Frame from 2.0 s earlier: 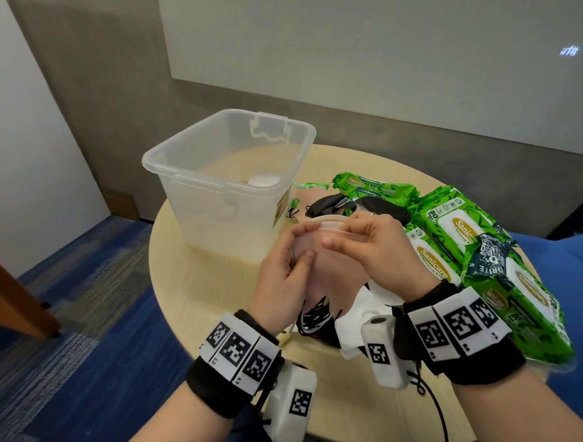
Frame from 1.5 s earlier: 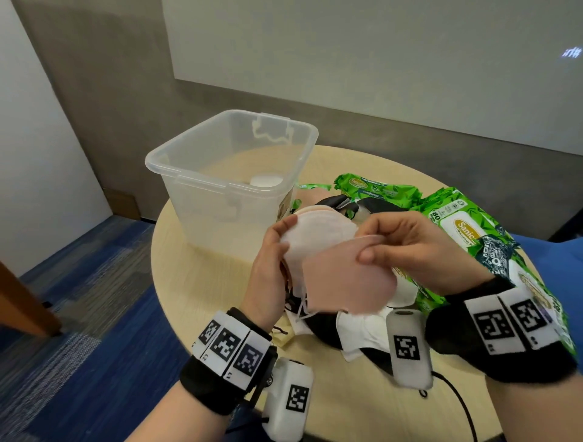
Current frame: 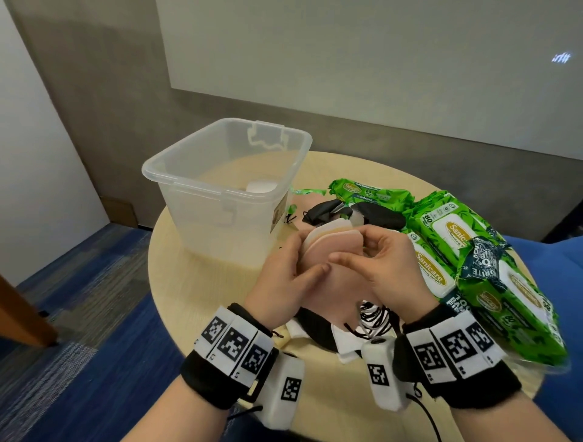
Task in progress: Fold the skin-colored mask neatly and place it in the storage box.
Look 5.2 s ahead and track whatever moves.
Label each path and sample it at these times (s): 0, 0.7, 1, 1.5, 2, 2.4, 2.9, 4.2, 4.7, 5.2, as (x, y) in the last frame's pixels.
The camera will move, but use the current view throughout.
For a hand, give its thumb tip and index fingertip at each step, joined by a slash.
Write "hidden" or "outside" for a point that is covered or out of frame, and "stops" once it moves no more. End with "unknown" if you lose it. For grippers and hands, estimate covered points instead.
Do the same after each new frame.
stack of skin-colored face masks: (335, 273) (330, 278) (322, 257) (300, 256) (301, 260) (301, 264) (284, 248) (311, 238) (308, 234) (295, 230)
bunch of white, black and beige masks: (335, 335) (335, 335) (335, 335) (335, 335) (343, 323) (347, 304) (383, 254) (318, 265) (310, 270) (305, 271)
left hand: (332, 262)/(325, 231) (317, 254)/(323, 258) (315, 254)/(296, 221) (290, 255)/(297, 241) (286, 260)/(296, 246) (286, 264)/(298, 250) (288, 236)/(289, 227) (316, 261)/(304, 236) (315, 264)/(288, 219) (280, 244)/(259, 202)
right hand: (328, 256)/(333, 240) (327, 244)/(337, 262) (336, 228)/(335, 230) (335, 282)/(336, 260) (340, 364)/(344, 315) (362, 304)/(359, 314) (380, 268)/(382, 257) (320, 259)/(335, 234) (319, 266)/(336, 265) (324, 270)/(335, 272)

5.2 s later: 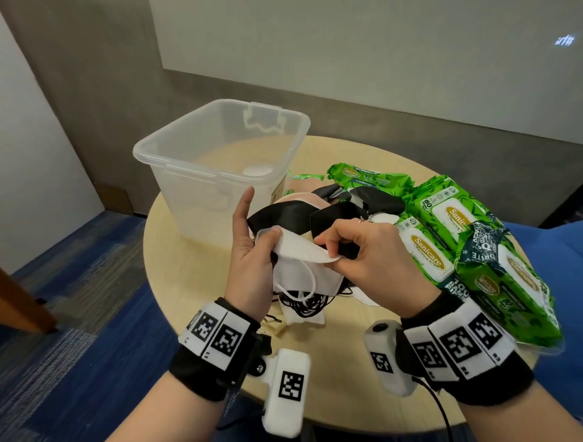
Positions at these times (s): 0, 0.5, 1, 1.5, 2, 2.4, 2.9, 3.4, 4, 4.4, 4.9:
stack of skin-colored face masks: (293, 214) (289, 218) (286, 216) (272, 217) (286, 223) (275, 223) (279, 225) (291, 233) (296, 235) (295, 231) (287, 220)
bunch of white, black and beige masks: (305, 251) (312, 253) (314, 250) (327, 230) (323, 241) (328, 250) (329, 250) (332, 267) (335, 268) (341, 268) (345, 255)
left hand: (278, 228)/(256, 184) (286, 241)/(313, 225) (301, 236)/(299, 223) (283, 229)/(274, 211) (304, 236)/(294, 213) (288, 236)/(281, 213) (293, 239)/(288, 215) (314, 251)/(314, 227) (322, 259)/(320, 231) (317, 253)/(314, 226) (296, 237)/(296, 206)
right hand: (323, 254)/(334, 256) (326, 264)/(332, 263) (309, 281)/(321, 283) (401, 213)/(421, 185) (330, 262)/(322, 255) (350, 251)/(338, 250) (359, 263)/(329, 246) (335, 247)/(314, 214) (332, 258)/(329, 222) (331, 254)/(348, 246) (349, 255)/(355, 251)

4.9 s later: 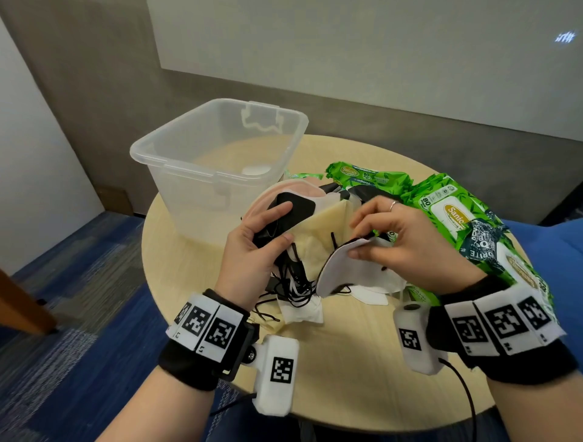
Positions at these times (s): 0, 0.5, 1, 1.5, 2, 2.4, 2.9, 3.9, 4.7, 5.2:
stack of skin-colored face masks: (284, 219) (289, 221) (282, 256) (288, 233) (286, 245) (293, 241) (286, 230) (292, 234) (314, 292) (294, 255)
bunch of white, black and beige masks: (342, 253) (339, 255) (329, 237) (337, 260) (317, 257) (332, 284) (320, 257) (344, 256) (352, 228) (337, 245)
left hand: (293, 236)/(293, 205) (298, 242)/(301, 214) (278, 213)/(290, 222) (297, 236)/(287, 213) (294, 238)/(310, 235) (321, 251)/(317, 256) (306, 244)/(304, 242) (300, 236)/(307, 243) (327, 291)/(333, 287) (266, 219)/(305, 229)
right hand: (346, 254)/(352, 250) (337, 251)/(340, 247) (334, 231)/(336, 229) (342, 253)/(341, 251) (325, 254)/(327, 251) (338, 263)/(340, 262) (324, 239)/(324, 231) (353, 229)/(362, 230) (372, 202)/(378, 201) (353, 218)/(361, 220)

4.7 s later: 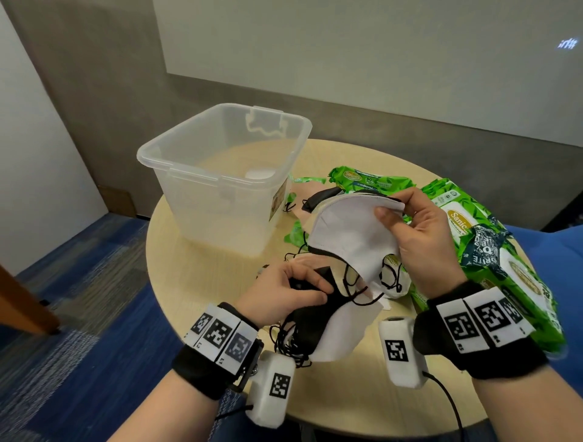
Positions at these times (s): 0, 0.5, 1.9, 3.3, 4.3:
stack of skin-colored face masks: (317, 296) (298, 259) (302, 246) (302, 241) (294, 246)
bunch of white, black and beige masks: (355, 232) (341, 250) (325, 245) (335, 268) (344, 269)
left hand: (330, 295)/(336, 291) (271, 223)/(309, 233) (289, 227)/(308, 222) (313, 248)/(312, 236) (288, 243)/(290, 221)
right hand: (376, 207)/(382, 206) (356, 223)/(364, 225) (345, 222)/(339, 211) (330, 241)/(329, 218) (348, 242)/(345, 234)

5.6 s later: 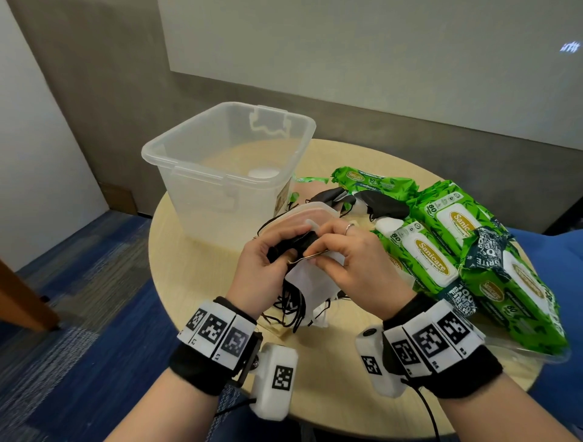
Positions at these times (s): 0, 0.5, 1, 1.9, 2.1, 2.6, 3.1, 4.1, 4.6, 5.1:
stack of skin-colored face masks: (296, 242) (282, 238) (276, 226) (264, 226) (266, 226) (275, 226) (275, 226) (289, 236) (300, 251) (303, 256)
bunch of white, black and beige masks: (314, 278) (329, 268) (342, 259) (330, 258) (334, 258) (321, 256) (328, 258) (344, 277) (329, 291) (327, 288)
left hand: (296, 253)/(313, 225) (277, 220)/(289, 209) (293, 234)/(281, 210) (281, 236)/(265, 206) (284, 238)/(269, 208) (294, 245)/(288, 215) (282, 234)/(281, 211) (298, 243)/(299, 217) (318, 256)/(322, 226) (330, 271)/(324, 228)
right hand: (312, 256)/(306, 255) (345, 250)/(337, 252) (361, 241)/(359, 243) (379, 259)/(347, 251) (351, 257)/(346, 251) (332, 243)/(341, 239) (349, 246)/(350, 239) (344, 266)/(337, 242) (326, 275)/(319, 261) (313, 264)/(332, 226)

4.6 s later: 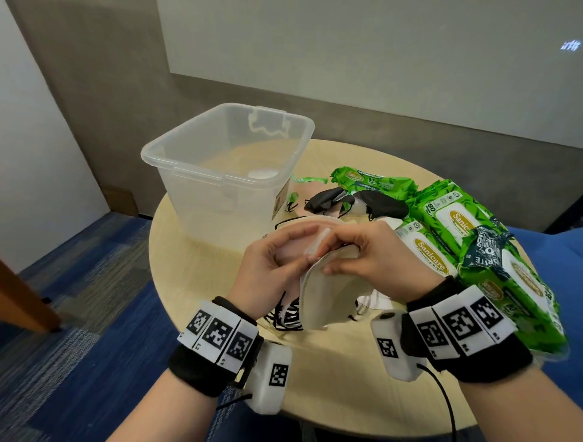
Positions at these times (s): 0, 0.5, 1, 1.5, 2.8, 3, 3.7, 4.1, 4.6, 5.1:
stack of skin-colored face masks: (299, 251) (302, 255) (301, 248) (305, 249) (322, 242) (314, 239) (322, 255) (323, 271) (322, 269) (326, 275)
bunch of white, black and beige masks: (328, 290) (326, 287) (326, 271) (324, 268) (323, 242) (315, 239) (324, 255) (323, 273) (323, 272) (326, 277)
left hand: (317, 256)/(320, 225) (328, 270)/(322, 228) (317, 260)/(311, 221) (314, 255)/(313, 218) (311, 243)/(303, 212) (296, 242)/(285, 201) (320, 257)/(320, 232) (320, 259)/(325, 241) (318, 255)/(317, 219) (316, 255)/(320, 219)
right hand: (324, 274)/(317, 260) (311, 264)/(331, 226) (333, 244)/(338, 238) (328, 239)/(333, 226) (341, 221)/(345, 216) (341, 216)/(363, 204) (325, 252)/(316, 231) (319, 241)/(323, 255) (322, 231)/(317, 221) (321, 232)/(315, 228)

